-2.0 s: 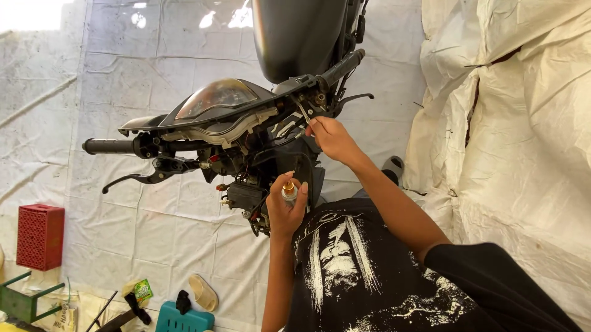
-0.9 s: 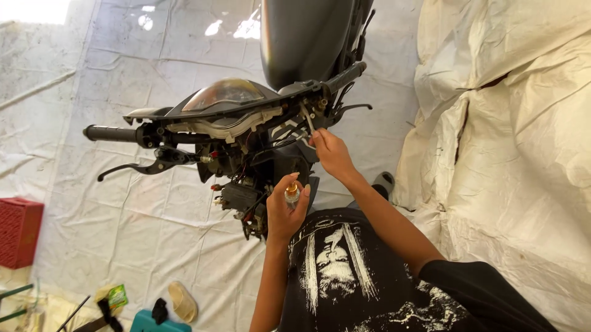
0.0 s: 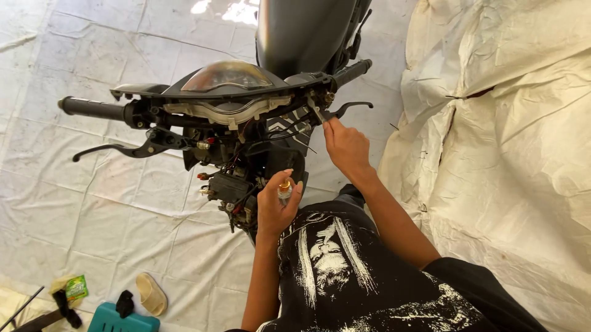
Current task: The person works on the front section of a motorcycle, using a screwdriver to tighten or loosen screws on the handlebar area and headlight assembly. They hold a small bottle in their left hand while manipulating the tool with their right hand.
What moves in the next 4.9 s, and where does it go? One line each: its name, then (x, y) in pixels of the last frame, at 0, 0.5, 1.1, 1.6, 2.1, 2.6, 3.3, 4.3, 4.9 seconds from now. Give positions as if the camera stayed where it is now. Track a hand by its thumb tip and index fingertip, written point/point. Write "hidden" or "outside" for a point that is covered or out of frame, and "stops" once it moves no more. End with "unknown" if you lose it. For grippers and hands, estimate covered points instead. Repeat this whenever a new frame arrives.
small clear spray bottle with gold nozzle: (284, 190) (297, 190) (302, 189) (297, 191) (280, 197) (293, 197) (281, 200) (304, 176) (306, 157)
pale toothbrush: (321, 118) (316, 113) (321, 126) (318, 111) (320, 122) (321, 106) (320, 104) (334, 130) (357, 135)
left hand: (301, 184)/(290, 171) (311, 186)/(304, 171) (315, 185)/(311, 168) (313, 189)/(307, 172) (297, 191)/(286, 177) (309, 193)/(300, 175) (297, 194)/(287, 179) (314, 167)/(308, 152) (316, 148)/(308, 136)
right hand: (326, 123)/(332, 135) (319, 117)/(322, 132) (324, 132)/(328, 142) (323, 115)/(324, 121) (324, 128)/(329, 136) (322, 109)/(326, 106) (319, 108)/(320, 109) (340, 137)/(340, 137) (362, 147)/(359, 136)

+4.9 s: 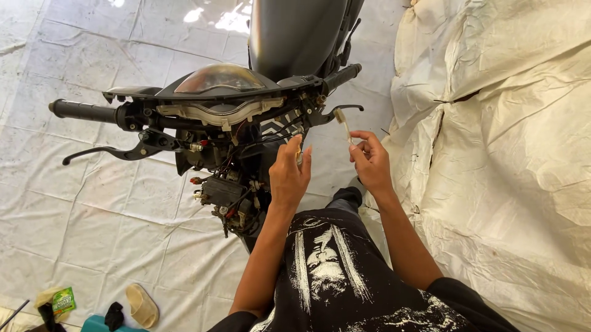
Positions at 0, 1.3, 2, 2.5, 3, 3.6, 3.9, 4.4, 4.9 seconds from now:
small clear spray bottle with gold nozzle: (298, 157) (300, 180) (282, 183) (278, 182) (285, 182) (283, 185) (286, 188) stops
pale toothbrush: (348, 136) (327, 114) (321, 109) (324, 112) (321, 118) (321, 116) (320, 113) (322, 120) (319, 112)
left hand: (308, 148)/(300, 136) (315, 179)/(310, 163) (300, 178)/(290, 164) (295, 178)/(284, 163) (302, 179)/(292, 162) (300, 182)/(290, 166) (303, 184)/(293, 169) stops
right hand: (354, 147)/(350, 136) (336, 122)/(329, 119) (332, 119)/(324, 113) (331, 122)/(326, 116) (326, 127)/(321, 122) (327, 126)/(323, 121) (326, 123)/(321, 119) (326, 130)/(322, 124) (322, 121)/(318, 117)

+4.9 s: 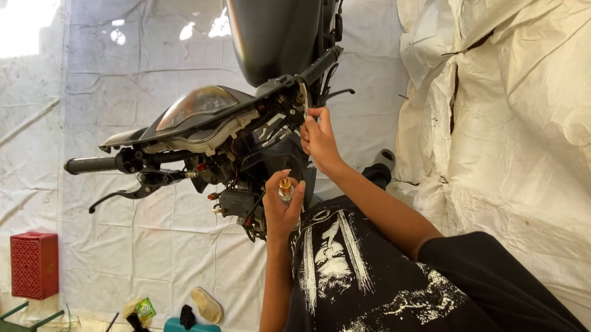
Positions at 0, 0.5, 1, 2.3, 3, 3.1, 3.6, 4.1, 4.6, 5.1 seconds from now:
small clear spray bottle with gold nozzle: (285, 191) (278, 190) (278, 195) (310, 126) (314, 123) (314, 124) (313, 124) (298, 145) (278, 168) (261, 189)
pale toothbrush: (306, 108) (305, 121) (308, 112) (332, 98) (334, 88) (334, 87) (333, 88) (317, 95) (321, 106) (317, 109)
left hand: (302, 183)/(288, 171) (293, 182)/(279, 171) (293, 187)/(279, 175) (315, 114)/(302, 104) (314, 112)/(301, 103) (314, 113)/(301, 105) (312, 113)/(300, 104) (309, 133)/(293, 122) (293, 158)/(279, 146) (273, 179)/(261, 169)
right hand: (310, 117)/(306, 113) (307, 130)/(304, 124) (312, 123)/(309, 116) (343, 106)/(336, 102) (348, 93)/(338, 88) (347, 92)/(338, 87) (346, 92)/(337, 87) (331, 105)/(323, 102) (330, 117)/(324, 113) (326, 121)/(321, 117)

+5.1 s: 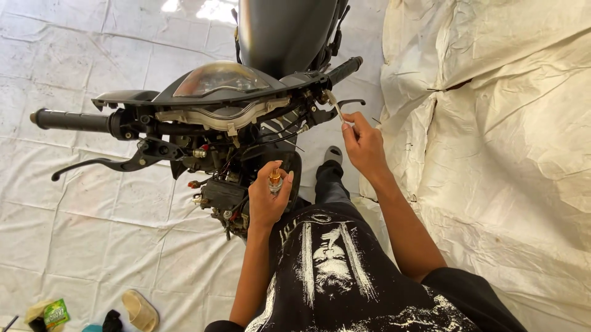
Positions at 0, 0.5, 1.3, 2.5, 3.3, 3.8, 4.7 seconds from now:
pale toothbrush: (340, 113) (338, 115) (337, 118) (334, 117) (339, 120) (331, 127) (322, 99)
left hand: (289, 174)/(280, 161) (293, 178)/(283, 165) (291, 179)/(281, 167) (293, 179)/(284, 168) (290, 180)/(280, 167) (298, 179)/(290, 166) (284, 183)/(274, 172)
right hand: (347, 127)/(341, 122) (344, 128)/(337, 122) (342, 130)/(337, 125) (341, 129)/(334, 123) (345, 132)/(340, 128) (338, 139)/(331, 134) (332, 108)/(331, 109)

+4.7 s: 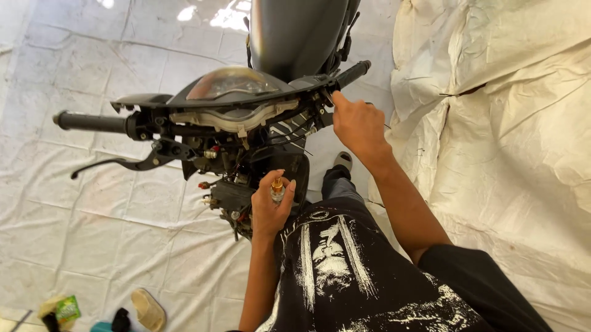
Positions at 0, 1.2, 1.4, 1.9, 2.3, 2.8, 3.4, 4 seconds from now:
small clear spray bottle with gold nozzle: (277, 191) (276, 192) (271, 193) (282, 190) (297, 181) (313, 175) (338, 176) (352, 178)
pale toothbrush: (331, 99) (348, 99) (352, 102) (348, 104) (355, 104) (348, 99) (344, 98) (349, 97)
left hand: (292, 183)/(282, 171) (291, 183)/(280, 171) (285, 183)/(275, 172) (296, 182)/(286, 170) (311, 171)/(300, 159) (327, 164)/(314, 153) (341, 166)/(314, 147) (343, 159)/(318, 143)
right hand: (342, 108)/(340, 109) (350, 101)/(346, 98) (355, 106)/(353, 104) (349, 107)/(347, 104) (361, 109)/(355, 108) (350, 104)/(346, 102) (349, 103)/(345, 104) (356, 99)/(353, 102)

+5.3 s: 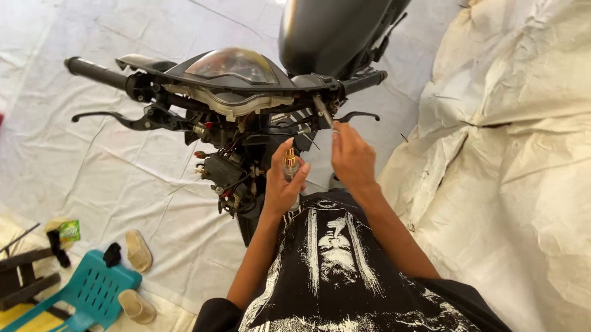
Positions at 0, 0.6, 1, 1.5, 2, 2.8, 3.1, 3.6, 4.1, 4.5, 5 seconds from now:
small clear spray bottle with gold nozzle: (292, 169) (272, 177) (268, 174) (266, 174) (272, 176) (265, 179) (274, 171) (283, 154) (280, 162) (276, 165) (274, 172)
pale toothbrush: (329, 118) (317, 121) (317, 119) (313, 126) (312, 122) (315, 123) (314, 123) (324, 133) (316, 137) (319, 123) (323, 104)
left hand: (306, 166)/(290, 140) (286, 180)/(280, 152) (283, 177)/(277, 149) (281, 177)/(274, 150) (288, 180)/(282, 152) (280, 183)/(272, 156) (289, 173)/(282, 147) (299, 151)/(288, 135) (296, 159)/(286, 144) (290, 157)/(282, 147) (289, 172)/(282, 155)
right hand: (335, 134)/(333, 128) (316, 133)/(317, 132) (316, 124)/(317, 126) (314, 135)/(312, 135) (312, 135)/(310, 135) (316, 130)/(315, 129) (315, 134)/(313, 131) (326, 142)/(324, 138) (320, 145)/(317, 139) (328, 127)/(324, 123) (332, 103)/(339, 109)

